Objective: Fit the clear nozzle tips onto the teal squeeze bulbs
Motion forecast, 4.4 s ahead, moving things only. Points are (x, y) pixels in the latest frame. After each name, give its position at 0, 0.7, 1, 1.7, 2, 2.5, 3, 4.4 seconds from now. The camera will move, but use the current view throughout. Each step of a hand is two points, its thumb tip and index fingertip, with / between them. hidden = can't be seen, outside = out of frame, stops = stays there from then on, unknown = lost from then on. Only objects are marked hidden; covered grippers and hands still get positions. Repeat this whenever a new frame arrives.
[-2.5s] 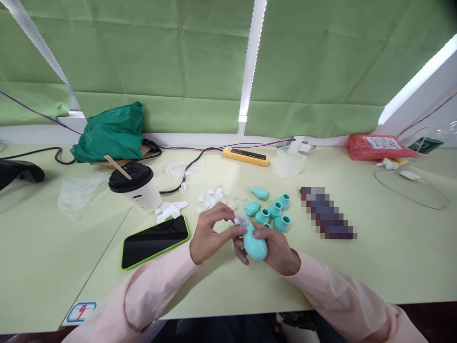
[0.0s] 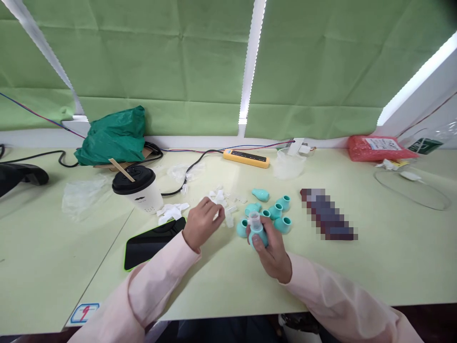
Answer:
teal squeeze bulb: (258, 237) (243, 253) (246, 264) (292, 185) (291, 186) (290, 190) stops
clear plastic nozzle connector: (254, 222) (230, 246) (220, 221) hidden hidden hidden hidden hidden
clear plastic nozzle connector: (229, 220) (229, 220) (229, 220) (229, 220) (229, 220) (238, 228) (247, 237) (250, 232)
left hand: (220, 210)/(221, 213) (244, 230)/(226, 253) (225, 207)/(217, 232) (220, 221)/(225, 203) (222, 223)/(226, 209) (226, 211)/(229, 204) (229, 222)/(231, 220) (242, 232)/(244, 232)
right hand: (253, 234)/(249, 227) (231, 259)/(230, 261) (236, 273)/(232, 266) (288, 185)/(288, 181) (287, 184)/(289, 171) (245, 251)/(244, 230) (244, 245)/(247, 237) (247, 239)/(244, 231)

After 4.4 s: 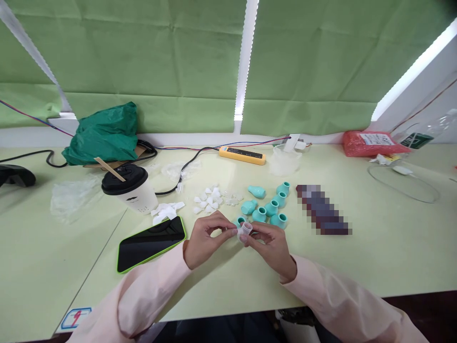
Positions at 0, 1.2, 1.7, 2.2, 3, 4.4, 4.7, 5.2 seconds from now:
teal squeeze bulb: (239, 222) (239, 222) (239, 222) (239, 222) (239, 226) (224, 237) (226, 239) (247, 239)
clear plastic nozzle connector: (245, 231) (245, 232) (254, 230) (251, 231) (256, 221) (243, 237) (246, 235) (266, 225)
left hand: (237, 232)/(239, 231) (235, 242)/(249, 234) (242, 247)/(252, 225) (239, 240)/(251, 219) (238, 234)/(242, 219) (241, 248)/(239, 237) (244, 248)/(241, 233) (218, 212)/(223, 204)
right hand: (242, 239)/(239, 230) (243, 237)/(241, 235) (250, 235)/(248, 233) (250, 237)/(247, 232) (257, 226)/(256, 218) (245, 245)/(240, 237) (245, 239)/(242, 239) (262, 231)/(256, 226)

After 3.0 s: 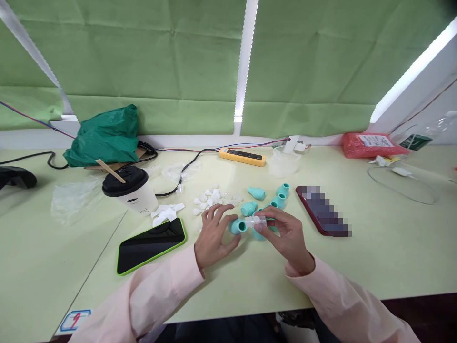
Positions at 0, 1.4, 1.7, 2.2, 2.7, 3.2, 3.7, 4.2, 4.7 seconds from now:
teal squeeze bulb: (239, 227) (223, 238) (225, 240) (246, 240) (265, 241) (257, 247) (261, 245) (241, 181) (237, 179)
clear plastic nozzle connector: (256, 222) (243, 237) (246, 236) (266, 225) (245, 233) (239, 237) (243, 239) (241, 169) (238, 170)
translucent white nozzle tip: hidden hidden hidden hidden (231, 227) (227, 232) (231, 235) (243, 162) (240, 165)
left hand: (238, 235)/(241, 220) (240, 249)/(239, 239) (243, 249)/(241, 234) (218, 214)/(223, 205) (230, 234)/(234, 223) (229, 239)/(237, 231) (235, 244)/(244, 232) (208, 215)/(207, 210) (202, 222)/(201, 220)
right hand: (256, 227)/(256, 219) (244, 246)/(240, 238) (245, 240)/(242, 240) (261, 232)/(256, 227) (246, 242)/(248, 230) (244, 246)/(242, 237) (242, 247)/(240, 237) (242, 174)/(245, 172) (241, 176)/(244, 172)

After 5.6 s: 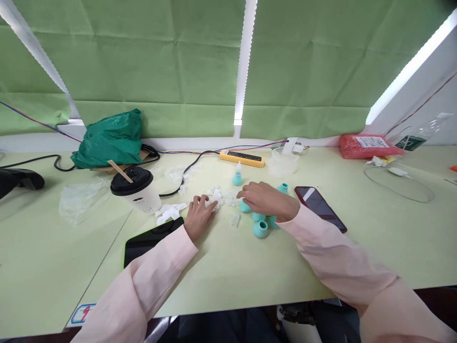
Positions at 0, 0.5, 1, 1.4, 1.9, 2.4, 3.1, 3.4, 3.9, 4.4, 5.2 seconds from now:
teal squeeze bulb: (261, 229) (261, 229) (261, 229) (261, 229) (261, 229) (261, 229) (261, 229) (261, 229) (261, 229) (252, 226) (241, 222)
clear plastic nozzle connector: (236, 220) (236, 227) (236, 236) (236, 245) (239, 233) (239, 231) (240, 236) (240, 231) (240, 234) (254, 221) (261, 215)
left hand: (214, 211)/(218, 203) (214, 209)/(216, 203) (211, 212)/(217, 204) (218, 221)/(218, 221) (231, 229)/(232, 225) (236, 230)/(236, 225) (232, 246)/(241, 250) (238, 242)/(236, 217) (242, 241)/(245, 230) (254, 226)/(254, 205) (248, 227)/(252, 215)
right hand: (247, 201)/(241, 203) (240, 225)/(234, 220) (234, 220)/(234, 223) (238, 251)/(229, 245) (237, 241)/(235, 230) (237, 239)/(234, 231) (238, 239)/(235, 231) (240, 236)/(238, 229) (239, 239)/(238, 230) (255, 224)/(255, 218) (262, 218)/(263, 211)

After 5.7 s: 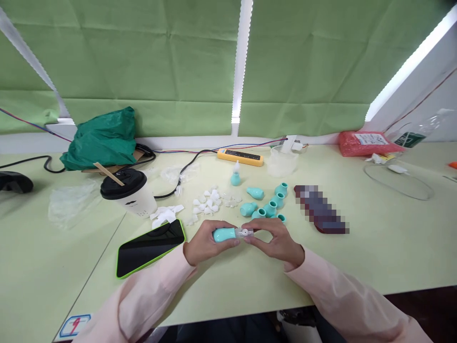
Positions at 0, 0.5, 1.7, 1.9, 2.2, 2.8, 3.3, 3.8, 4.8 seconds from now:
teal squeeze bulb: (224, 235) (224, 236) (255, 233) (255, 238) (252, 239) (255, 230) (257, 176) (257, 180) (257, 180)
clear plastic nozzle connector: (244, 233) (242, 235) (242, 224) (240, 228) (239, 229) (242, 224) (256, 167) (257, 168) (259, 172)
translucent white nozzle tip: hidden hidden hidden (230, 222) (231, 223) (233, 220) (256, 162) (257, 164) (260, 168)
left hand: (240, 244)/(240, 236) (241, 245)/(240, 238) (218, 211)/(221, 203) (228, 221)/(233, 219) (229, 222)/(232, 221) (230, 221)/(237, 213) (205, 215)/(204, 206) (214, 214)/(216, 207) (222, 219)/(222, 210)
right hand: (247, 240)/(242, 230) (243, 244)/(238, 233) (244, 232)/(239, 222) (243, 236)/(238, 227) (242, 238)/(237, 226) (243, 231)/(239, 224) (256, 170)/(257, 169) (252, 172)/(257, 156) (236, 228)/(237, 216)

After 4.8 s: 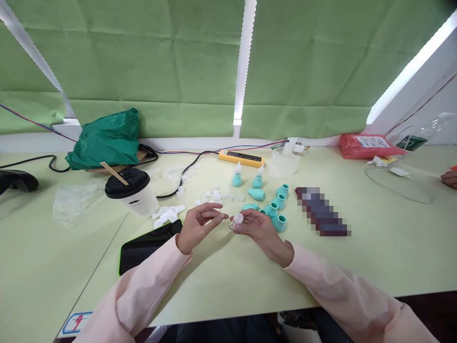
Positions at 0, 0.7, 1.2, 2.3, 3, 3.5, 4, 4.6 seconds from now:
teal squeeze bulb: (250, 208) (250, 208) (250, 208) (250, 208) (250, 208) (249, 207) (218, 230) (216, 233)
clear plastic nozzle connector: (237, 221) (235, 222) (235, 223) (239, 222) (242, 219) (247, 224) (240, 231) (237, 236)
left hand: (224, 219)/(224, 210) (233, 228)/(237, 222) (230, 228)/(237, 221) (235, 240)/(240, 215) (225, 221)/(232, 204) (249, 217)/(250, 205) (225, 235)/(227, 222) (231, 243)/(227, 229)
right hand: (237, 227)/(239, 216) (239, 222)/(233, 219) (239, 222)/(235, 220) (242, 221)/(240, 220) (245, 222)/(246, 211) (248, 231)/(249, 220) (244, 238)/(238, 227) (241, 244)/(231, 234)

